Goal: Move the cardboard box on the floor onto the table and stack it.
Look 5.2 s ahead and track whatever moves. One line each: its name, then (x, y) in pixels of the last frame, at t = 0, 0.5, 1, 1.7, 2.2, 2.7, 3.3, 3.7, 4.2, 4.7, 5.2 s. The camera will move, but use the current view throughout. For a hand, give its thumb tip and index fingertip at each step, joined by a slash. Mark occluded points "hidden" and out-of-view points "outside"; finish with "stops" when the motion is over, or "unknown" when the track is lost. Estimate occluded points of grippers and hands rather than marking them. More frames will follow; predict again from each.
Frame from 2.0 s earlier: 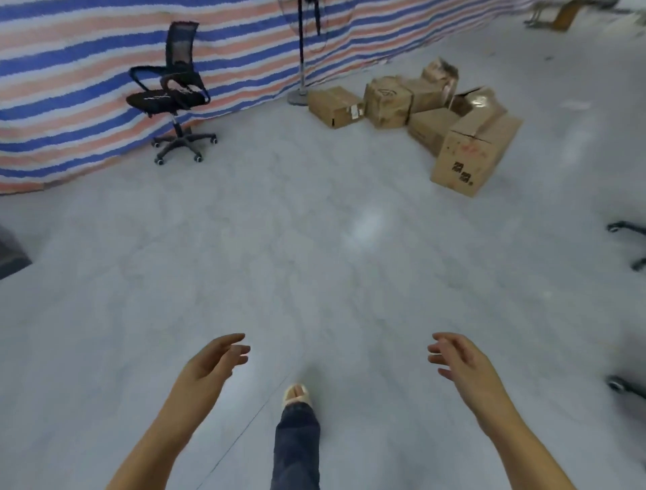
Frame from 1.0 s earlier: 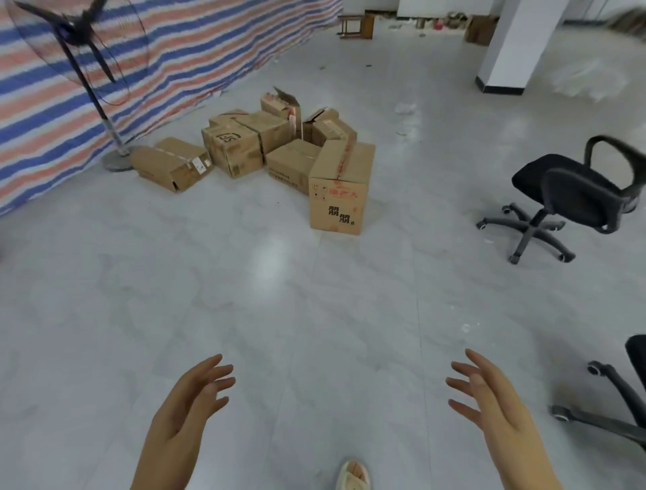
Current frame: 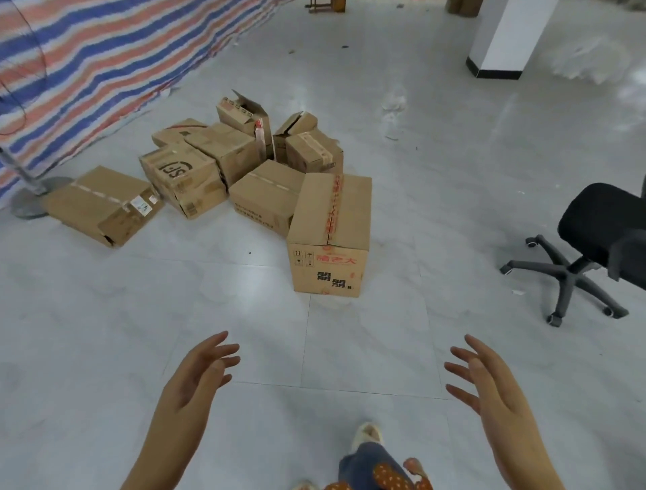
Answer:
tall cardboard box with red-printed tape: (331, 232) (331, 232) (331, 232) (335, 232) (339, 221) (339, 231) (344, 188) (311, 156) (254, 207) (266, 472) outside
left hand: (225, 358)/(231, 335) (286, 202)/(281, 195) (279, 180)/(283, 182) (295, 231)/(289, 238) (298, 194)/(300, 196) (300, 184)/(300, 193) (295, 141)/(297, 144) (274, 110)/(273, 122) (237, 180)/(235, 195) outside unknown
right hand: (470, 352)/(461, 335) (432, 184)/(428, 181) (385, 187)/(386, 192) (365, 239)/(369, 248) (379, 196)/(377, 207) (370, 189)/(373, 200) (382, 140)/(382, 146) (367, 94)/(364, 100) (300, 115)/(301, 126) (245, 345)/(244, 351) outside

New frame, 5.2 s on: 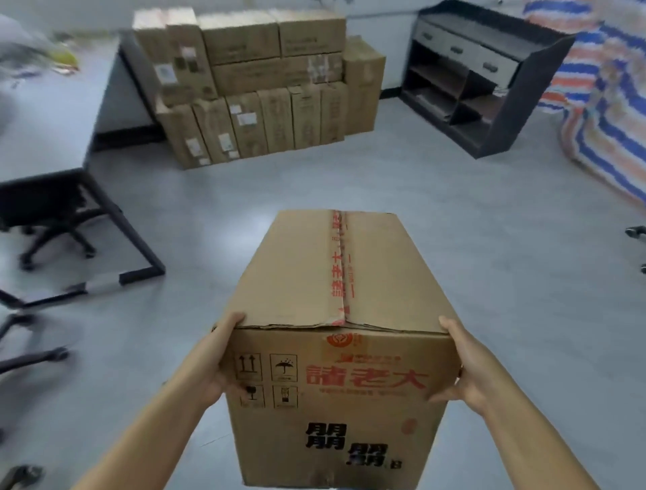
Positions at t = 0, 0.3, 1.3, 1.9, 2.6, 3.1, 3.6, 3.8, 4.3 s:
tall cardboard box with red-printed tape: (341, 346) (313, 269) (191, 93) outside outside outside outside outside outside
left hand: (248, 312)/(250, 325) (230, 255)/(235, 272) (128, 83)/(134, 95) outside outside outside outside outside outside
right hand: (437, 319)/(432, 328) (386, 235)/(386, 247) (239, 67)/(243, 79) outside outside outside outside outside outside

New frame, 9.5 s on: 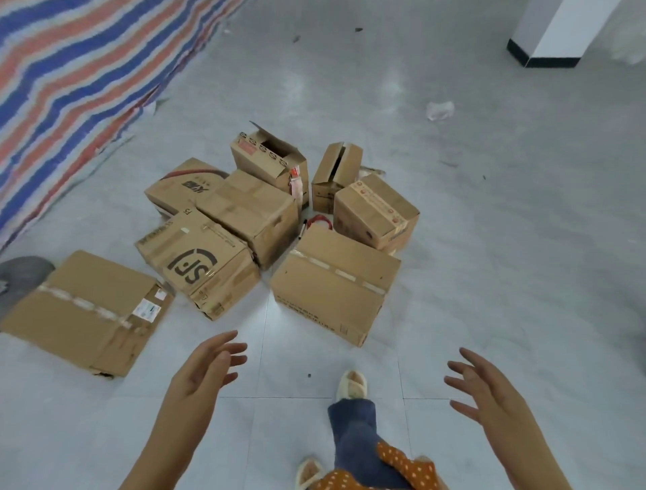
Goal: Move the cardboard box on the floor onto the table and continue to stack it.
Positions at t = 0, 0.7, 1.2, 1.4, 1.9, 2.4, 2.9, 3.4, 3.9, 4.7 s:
wide cardboard box with clear tape and black text: (334, 283) (334, 283) (334, 283) (338, 277) (338, 272) (323, 196) (292, 186) (222, 288) outside hidden
left hand: (222, 354)/(241, 336) (278, 215)/(284, 217) (286, 262)/(279, 259) (287, 270)/(280, 274) (290, 231)/(285, 242) (241, 165)/(242, 179) (188, 198)/(200, 221) (112, 463)/(145, 472) unknown
right hand: (456, 361)/(451, 346) (409, 236)/(409, 239) (373, 308)/(381, 313) (370, 316)/(373, 322) (401, 281)/(397, 286) (406, 195)/(402, 206) (387, 135)/(393, 150) (287, 173)/(294, 191) (174, 487)/(206, 472) unknown

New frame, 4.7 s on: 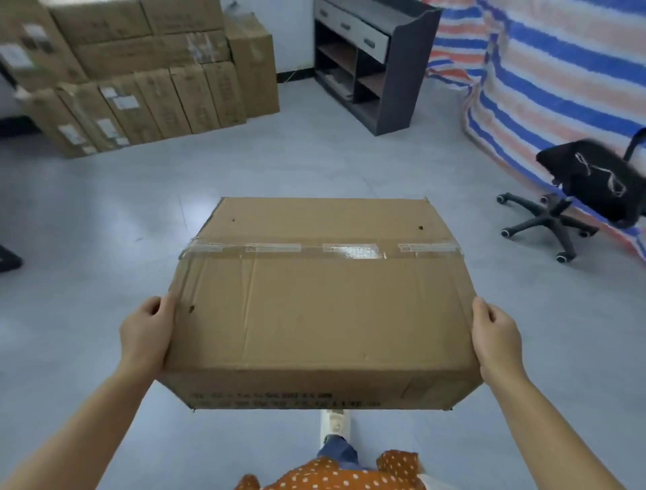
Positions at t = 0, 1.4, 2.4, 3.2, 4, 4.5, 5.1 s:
wide cardboard box with clear tape and black text: (321, 301) (99, 79) outside outside outside outside outside
left hand: (168, 294)/(166, 323) outside outside outside outside outside outside
right hand: (479, 299)/(483, 325) (184, 59)/(193, 77) outside outside outside outside outside

